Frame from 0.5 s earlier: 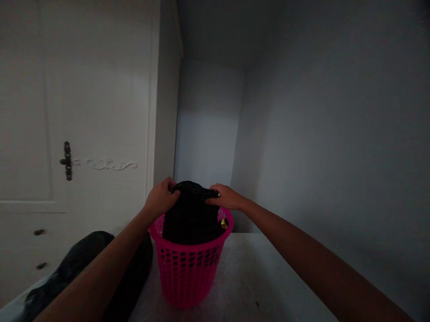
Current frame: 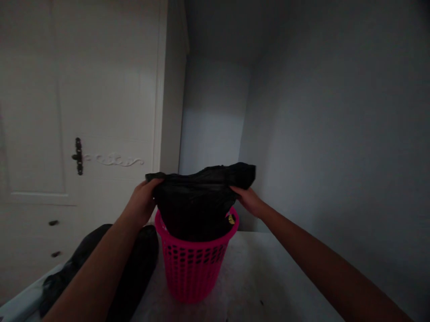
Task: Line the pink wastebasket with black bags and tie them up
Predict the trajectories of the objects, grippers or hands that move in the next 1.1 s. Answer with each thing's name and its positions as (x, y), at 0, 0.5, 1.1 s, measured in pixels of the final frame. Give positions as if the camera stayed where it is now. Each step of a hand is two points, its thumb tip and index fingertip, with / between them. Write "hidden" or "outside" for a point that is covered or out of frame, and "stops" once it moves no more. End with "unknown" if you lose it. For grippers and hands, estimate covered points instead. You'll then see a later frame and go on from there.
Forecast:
black plastic bag: (198, 202) (201, 248) (197, 255)
right hand: (226, 185)/(223, 182) (258, 247)/(239, 237) (238, 224)/(234, 211)

